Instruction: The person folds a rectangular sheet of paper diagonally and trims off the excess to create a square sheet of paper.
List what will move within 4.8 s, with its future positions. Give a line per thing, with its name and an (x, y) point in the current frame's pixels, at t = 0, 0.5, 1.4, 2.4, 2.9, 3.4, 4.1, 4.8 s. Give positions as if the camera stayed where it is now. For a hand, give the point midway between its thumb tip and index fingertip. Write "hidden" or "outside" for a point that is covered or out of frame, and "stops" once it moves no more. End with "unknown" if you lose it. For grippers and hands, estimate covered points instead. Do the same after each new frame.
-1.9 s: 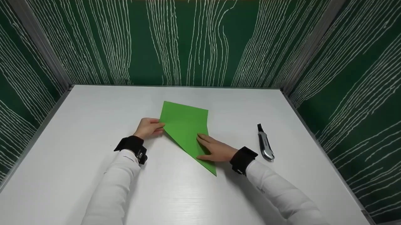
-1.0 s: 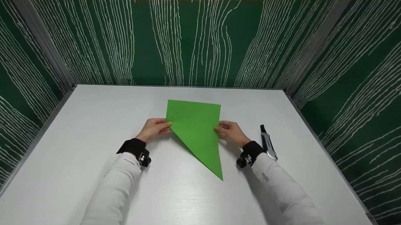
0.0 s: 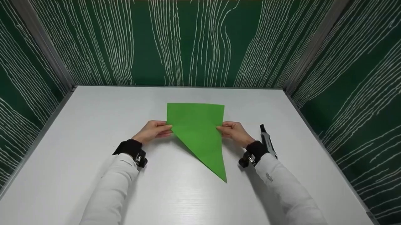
green sheet of paper: (200, 133) (200, 133) (199, 134) (201, 147) stops
left hand: (178, 125) (177, 126) (180, 128) (180, 129) (183, 125) (183, 126) (195, 130) (203, 128)
right hand: (226, 128) (227, 128) (226, 129) (225, 129) (222, 128) (221, 127) (219, 128) (217, 128)

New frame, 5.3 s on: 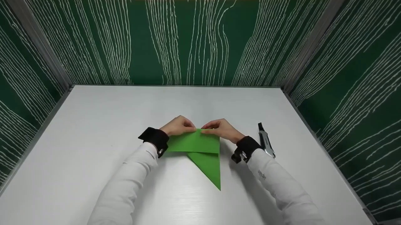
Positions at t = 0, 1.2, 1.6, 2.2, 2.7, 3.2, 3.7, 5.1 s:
left hand: (203, 129) (205, 130) (202, 130) (201, 132) (200, 132) (198, 134) (194, 136) (200, 136)
right hand: (210, 129) (211, 130) (214, 131) (216, 133) (218, 133) (218, 133) (220, 135) (214, 137)

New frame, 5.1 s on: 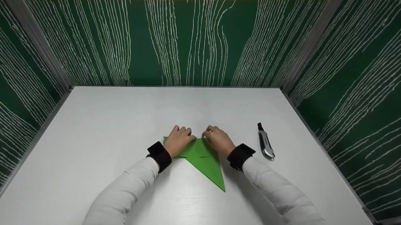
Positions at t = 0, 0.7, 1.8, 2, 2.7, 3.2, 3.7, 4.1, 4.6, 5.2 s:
left hand: (199, 137) (204, 138) (195, 138) (191, 137) (184, 136) (182, 136) (192, 136) (206, 138) (202, 136) (196, 135)

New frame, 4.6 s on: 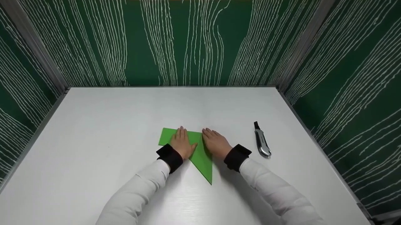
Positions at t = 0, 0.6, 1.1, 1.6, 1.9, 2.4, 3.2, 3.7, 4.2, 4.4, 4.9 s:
green sheet of paper: (195, 148) (193, 148) (193, 147) (190, 148) (188, 151) (186, 156) (189, 148) (191, 145) stops
right hand: (213, 137) (217, 138) (219, 140) (222, 146) (216, 140) (211, 141) (210, 137) (212, 135) (214, 134) (223, 130) (261, 129)

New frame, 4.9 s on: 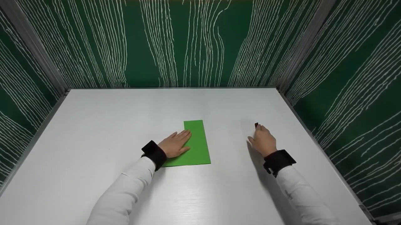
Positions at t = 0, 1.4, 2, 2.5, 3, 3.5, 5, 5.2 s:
silver and black utility knife: (262, 141) (255, 139) (226, 150) (210, 171) (204, 180) (204, 181) (214, 179) (216, 177)
right hand: (262, 131) (263, 143) (238, 157) (224, 176) (216, 183) (216, 185) (227, 185) (228, 185)

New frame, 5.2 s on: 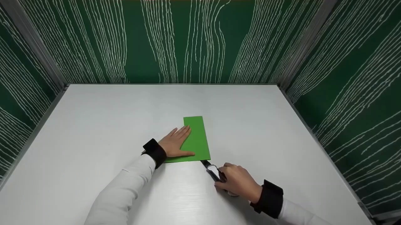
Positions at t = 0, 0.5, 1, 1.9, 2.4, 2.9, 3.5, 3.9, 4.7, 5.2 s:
silver and black utility knife: (216, 174) (217, 169) (217, 169) (215, 170) (215, 169) (217, 164) (217, 157) (215, 150) (213, 143) (213, 142)
right hand: (228, 181) (228, 177) (227, 177) (226, 176) (226, 174) (229, 169) (228, 161) (227, 155) (224, 147) (224, 147)

